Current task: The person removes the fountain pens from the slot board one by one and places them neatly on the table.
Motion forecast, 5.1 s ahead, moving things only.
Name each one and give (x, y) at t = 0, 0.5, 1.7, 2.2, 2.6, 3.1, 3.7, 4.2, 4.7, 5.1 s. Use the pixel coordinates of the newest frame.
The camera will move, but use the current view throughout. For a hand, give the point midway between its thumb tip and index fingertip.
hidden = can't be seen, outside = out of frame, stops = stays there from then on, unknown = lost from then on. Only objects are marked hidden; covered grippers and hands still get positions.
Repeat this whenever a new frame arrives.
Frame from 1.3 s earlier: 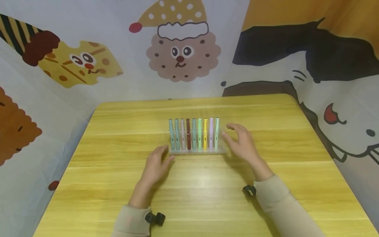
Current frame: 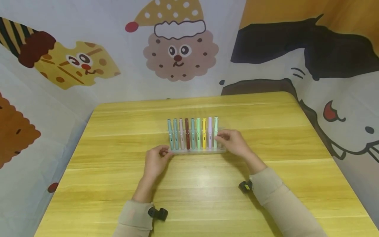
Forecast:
pale mint fountain pen: (216, 133) (216, 132) (225, 127) (232, 126) (235, 127) (235, 127) (240, 126) (240, 129) stops
right hand: (216, 137) (216, 138) (225, 130) (232, 129) (234, 129) (235, 129) (239, 129) (240, 131) stops

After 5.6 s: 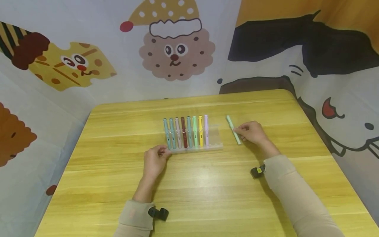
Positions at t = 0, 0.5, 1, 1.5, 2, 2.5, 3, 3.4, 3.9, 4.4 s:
pale mint fountain pen: (234, 130) (229, 124) stops
lilac fountain pen: (207, 130) (207, 130) (207, 130) (207, 130) (207, 130) (207, 130) (207, 130) (208, 128) (212, 125) (220, 124)
right hand: (237, 131) (236, 127) (227, 125) (216, 132) (210, 135) (207, 136) (206, 137) (208, 132) (212, 130) (221, 128)

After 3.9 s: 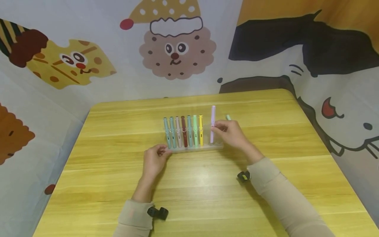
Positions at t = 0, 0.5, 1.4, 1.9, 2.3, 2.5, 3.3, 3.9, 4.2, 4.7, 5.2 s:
lilac fountain pen: (213, 124) (221, 123) (234, 123) (239, 122) (242, 122) (243, 123) (242, 125) (242, 127) (242, 127) (236, 123) (236, 123)
right hand: (213, 129) (221, 128) (234, 126) (238, 125) (242, 125) (243, 125) (242, 129) (240, 129) (240, 128) (241, 123) (233, 121)

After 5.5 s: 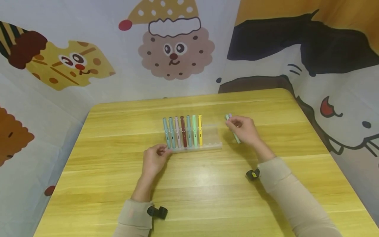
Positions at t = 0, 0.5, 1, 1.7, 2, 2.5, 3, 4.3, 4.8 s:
yellow fountain pen: (200, 130) (200, 130) (200, 130) (200, 130) (200, 130) (200, 130) (202, 127) (217, 123) (223, 122)
right hand: (227, 123) (220, 127) (213, 131) (205, 136) (202, 136) (201, 138) (202, 134) (217, 127) (223, 126)

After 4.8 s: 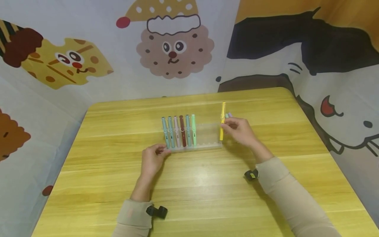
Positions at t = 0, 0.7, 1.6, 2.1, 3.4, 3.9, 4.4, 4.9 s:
yellow fountain pen: (223, 121) (230, 121) (246, 119) (248, 120) (241, 126) stops
right hand: (223, 126) (230, 124) (246, 121) (249, 124) (243, 127) (242, 125) (238, 119) (226, 120)

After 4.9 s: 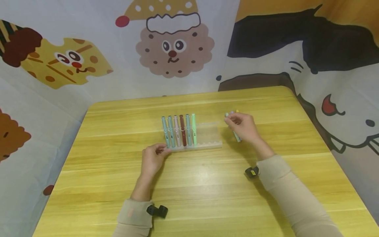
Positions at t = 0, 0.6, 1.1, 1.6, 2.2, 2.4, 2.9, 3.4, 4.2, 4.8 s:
light green fountain pen: (194, 129) (194, 129) (194, 129) (194, 129) (194, 129) (195, 130) (195, 130) (195, 128) (201, 124) (208, 123)
right hand: (226, 119) (217, 124) (209, 128) (202, 132) (197, 135) (196, 136) (195, 138) (196, 134) (201, 130) (208, 129)

